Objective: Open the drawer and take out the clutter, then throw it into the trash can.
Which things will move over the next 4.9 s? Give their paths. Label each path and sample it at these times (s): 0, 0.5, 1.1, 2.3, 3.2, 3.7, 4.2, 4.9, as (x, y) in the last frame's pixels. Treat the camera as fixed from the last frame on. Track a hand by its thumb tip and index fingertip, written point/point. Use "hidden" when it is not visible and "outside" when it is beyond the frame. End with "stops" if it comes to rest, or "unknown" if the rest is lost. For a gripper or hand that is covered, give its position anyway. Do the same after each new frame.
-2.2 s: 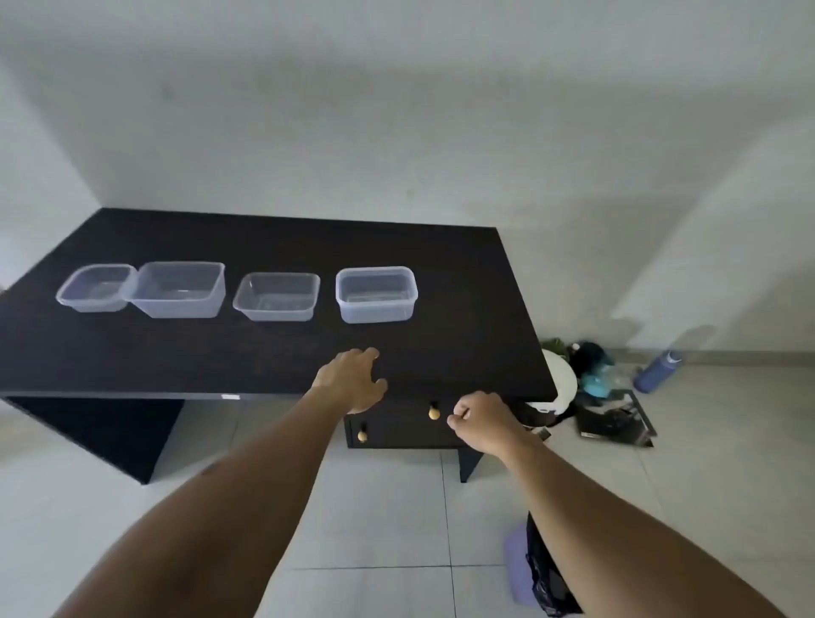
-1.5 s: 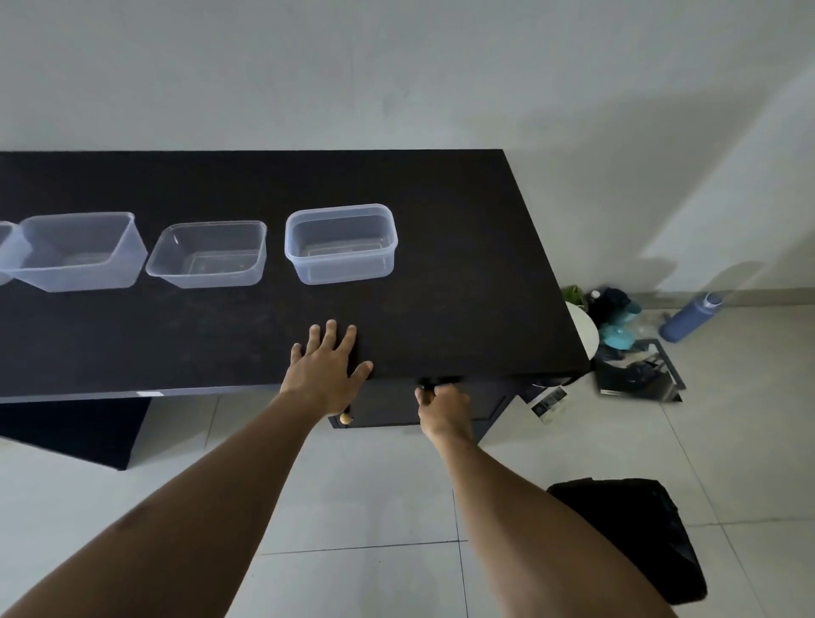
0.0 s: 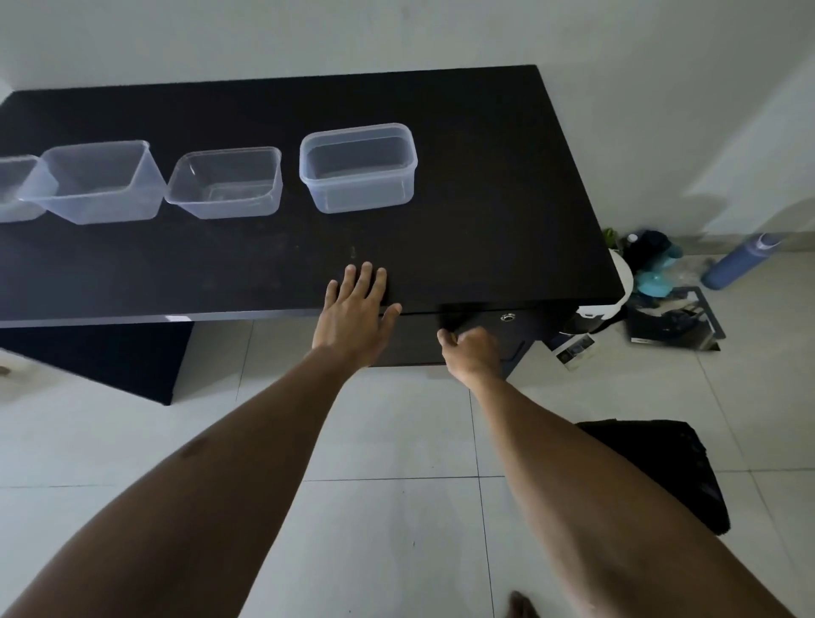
black drawer with wooden knob: (452, 321) (464, 335) (452, 342) (456, 370) (456, 398) stops
bunch of clear wrappers with cream and purple card: hidden (382, 329) (382, 329) (382, 329) (382, 329) (382, 329) (349, 455) (396, 426)
left hand: (394, 301)/(378, 266) (392, 300)/(377, 264) (410, 362)/(399, 335) (405, 417)/(410, 402) (403, 485)/(407, 462) (415, 498)/(414, 468) (390, 429)/(385, 386) (401, 418)/(402, 361)
right hand: (445, 330)/(459, 360) (446, 362)/(458, 396) (472, 343)/(484, 327) (467, 418)/(485, 410) (470, 488)/(489, 479) (470, 497)/(491, 485) (473, 426)/(477, 403) (460, 414)/(441, 369)

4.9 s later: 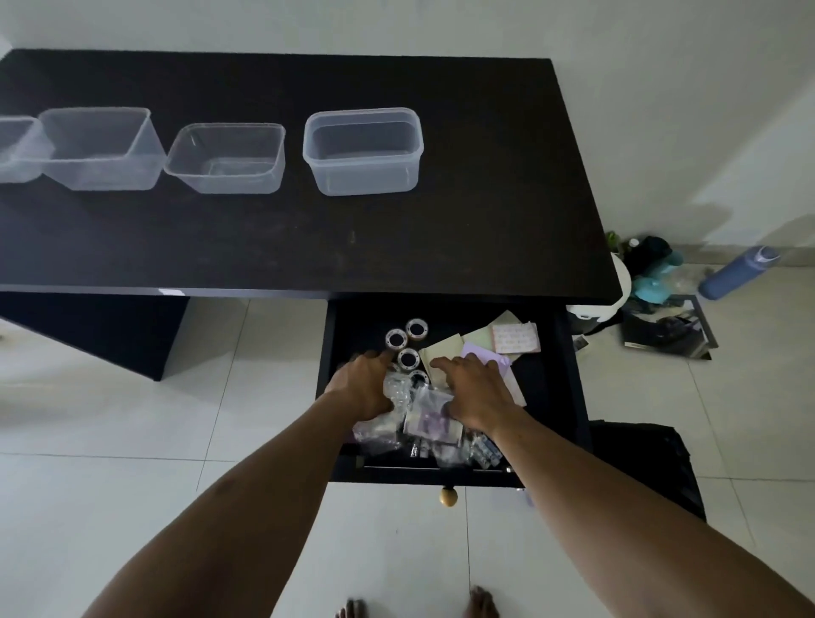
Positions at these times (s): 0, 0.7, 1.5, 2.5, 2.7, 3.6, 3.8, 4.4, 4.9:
bunch of clear wrappers with cream and purple card: (383, 414) (380, 427) (402, 397) (405, 396) (404, 396) (401, 407) (403, 394) (464, 369) (629, 423)
bunch of clear wrappers with lilac label: (434, 417) (434, 439) (487, 364) (529, 327) (537, 327) (492, 399) (503, 380) (587, 355) (765, 416)
left hand: (390, 407)/(394, 351) (387, 433)/(391, 392) (388, 398)/(390, 378) (377, 375)/(395, 355) (380, 374)/(396, 348) (371, 391)/(393, 371) (370, 381)/(392, 351) (419, 357)/(462, 301) (634, 409)/(676, 366)
right hand: (449, 407)/(433, 361) (434, 452)/(439, 429) (479, 378)/(493, 356) (533, 330)/(531, 321) (549, 326)/(546, 327) (501, 412)/(501, 387) (513, 393)/(521, 360) (611, 387)/(608, 329) (810, 446)/(808, 401)

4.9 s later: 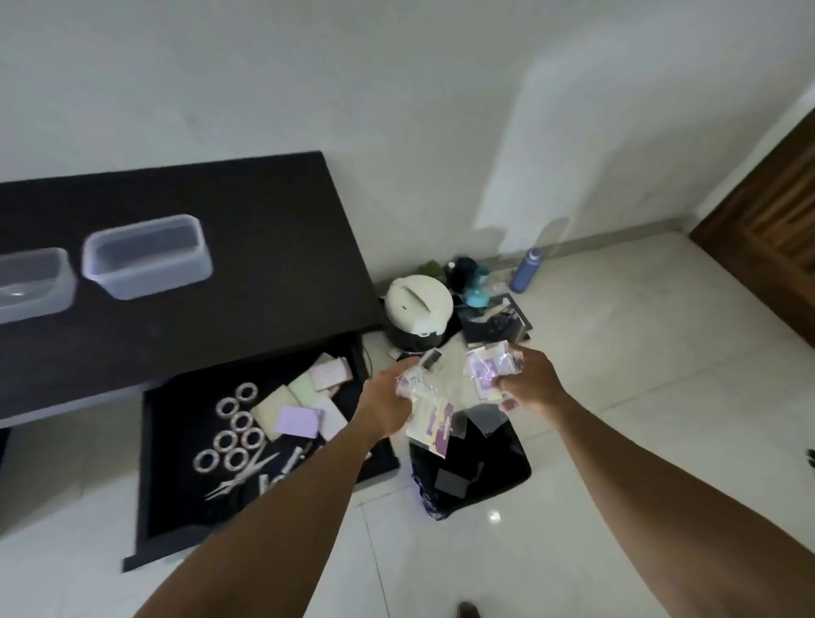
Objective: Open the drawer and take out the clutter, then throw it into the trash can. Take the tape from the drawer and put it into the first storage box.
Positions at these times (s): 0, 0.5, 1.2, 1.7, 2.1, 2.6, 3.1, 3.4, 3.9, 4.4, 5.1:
bunch of clear wrappers with cream and purple card: (427, 410) (475, 443) (451, 459) hidden hidden hidden hidden hidden hidden hidden hidden
bunch of clear wrappers with lilac label: (492, 375) (501, 426) (462, 464) (462, 473) (462, 473) (462, 473) hidden hidden hidden hidden hidden
small tape roll: (285, 486) (285, 486) (285, 486) (285, 486) (285, 486) (285, 486) (285, 486) (285, 486) (285, 486) (284, 487) (308, 446)
left hand: (396, 400)/(418, 361) (456, 438)/(462, 407) (464, 466)/(448, 432) (463, 454)/(452, 432) (477, 455)/(462, 438) (357, 416)/(354, 406) (207, 445)/(202, 441) (235, 457)/(238, 450) (258, 473)/(255, 460) (228, 460)/(229, 439) (221, 456)/(224, 433)
right hand: (494, 387)/(492, 358) (512, 423)/(507, 403) (480, 453)/(484, 434) (480, 458)/(484, 437) (510, 448)/(507, 429) (422, 360)/(418, 348) (318, 405)/(310, 396) (320, 427)/(315, 414) (331, 432)/(330, 417) (281, 485)/(274, 470) (285, 471)/(283, 459)

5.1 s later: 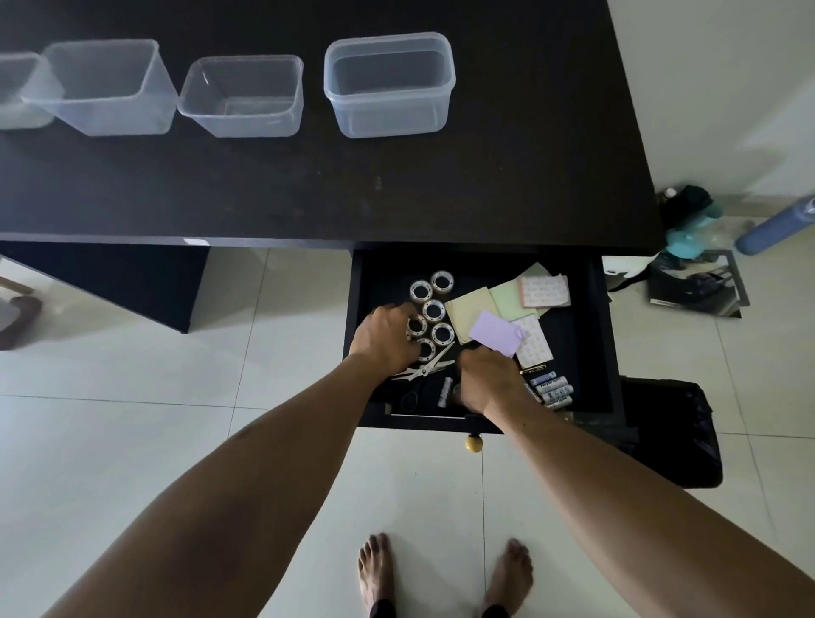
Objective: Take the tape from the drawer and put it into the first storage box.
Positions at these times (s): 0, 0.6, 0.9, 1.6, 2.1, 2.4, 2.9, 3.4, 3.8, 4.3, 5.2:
small tape roll: (499, 363) (530, 335) (525, 336) (486, 325) (470, 321) (460, 319) (444, 314) (329, 167) outside outside outside
small tape roll: (442, 334) (442, 334) (442, 334) (442, 334) (442, 330) (440, 335) (432, 316) (306, 176) outside outside outside
small tape roll: (415, 326) hidden hidden (419, 309) (329, 284) (328, 309) (326, 310) (142, 224) outside outside outside
small tape roll: hidden hidden hidden hidden (317, 282) (317, 307) (314, 308) (113, 226) outside outside outside
left hand: (413, 342)/(416, 318) (416, 340)/(428, 320) (414, 337)/(429, 306) (413, 316)/(426, 300) (328, 296)/(330, 274) (327, 325)/(329, 301) (322, 326)/(323, 300) (101, 247)/(106, 201) outside outside outside
right hand: (473, 381)/(470, 367) (516, 344)/(522, 329) (514, 346)/(518, 331) (474, 335)/(476, 311) (442, 339)/(430, 318) (448, 333)/(434, 315) (431, 324)/(419, 307) (304, 200)/(278, 163) outside outside outside

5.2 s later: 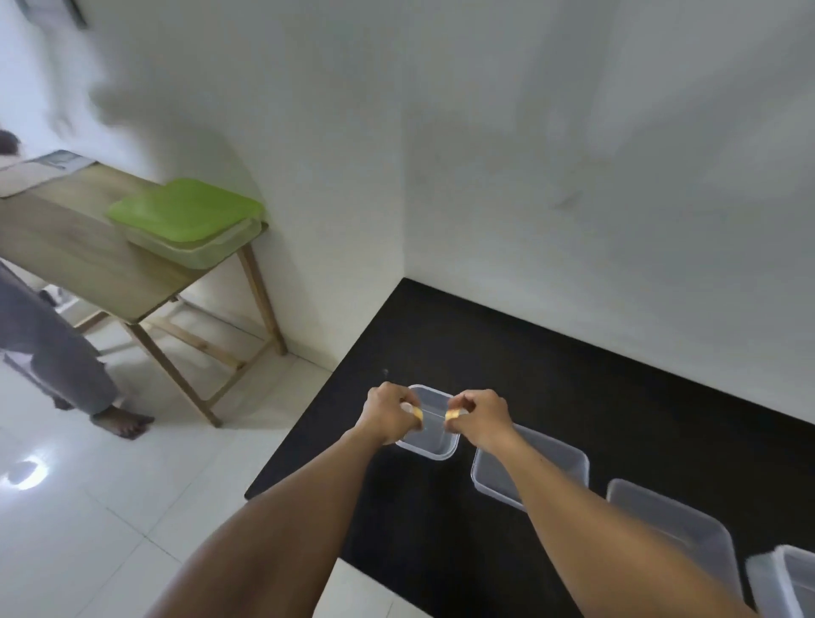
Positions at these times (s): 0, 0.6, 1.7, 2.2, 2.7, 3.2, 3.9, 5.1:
small tape roll: (458, 414) (436, 432) (431, 444) stops
small tape roll: (451, 415) (436, 421) (439, 429) (439, 429) (439, 429) hidden hidden hidden
left hand: (420, 426)/(420, 409) (420, 424)/(430, 400) outside outside outside outside outside outside
right hand: (447, 428)/(448, 412) (434, 427)/(433, 404) outside outside outside outside outside outside

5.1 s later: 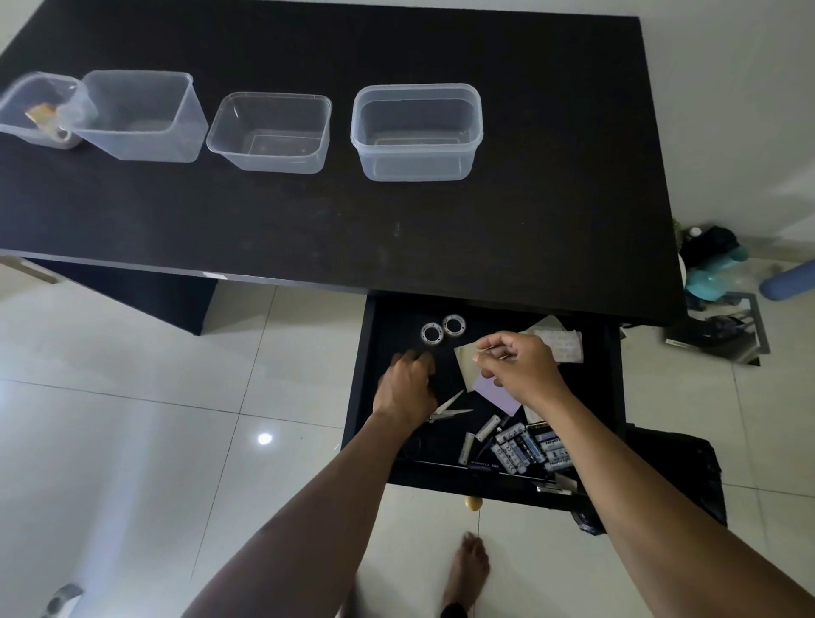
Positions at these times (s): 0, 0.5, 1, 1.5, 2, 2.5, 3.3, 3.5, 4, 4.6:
small tape roll: hidden hidden hidden (394, 355) (194, 374) outside outside outside (20, 93) outside
small tape roll: hidden hidden (414, 354) (404, 356) (194, 373) outside outside outside (5, 82) outside
small tape roll: (432, 334) (432, 334) (430, 332) (432, 350) (290, 331) outside outside outside (30, 88) (15, 92)
small tape roll: (453, 325) (453, 325) (444, 328) (442, 349) (326, 322) outside outside outside (52, 85) (31, 87)
left hand: (421, 389)/(429, 372) (421, 360)/(429, 346) (416, 360)/(423, 347) (408, 356)/(409, 345) (196, 375)/(198, 362) outside outside outside outside outside
right hand: (480, 357)/(477, 350) (456, 347)/(442, 319) (437, 341)/(432, 326) (444, 360)/(425, 350) (285, 357)/(270, 326) outside outside outside (14, 95)/(21, 81) (5, 82)/(8, 67)

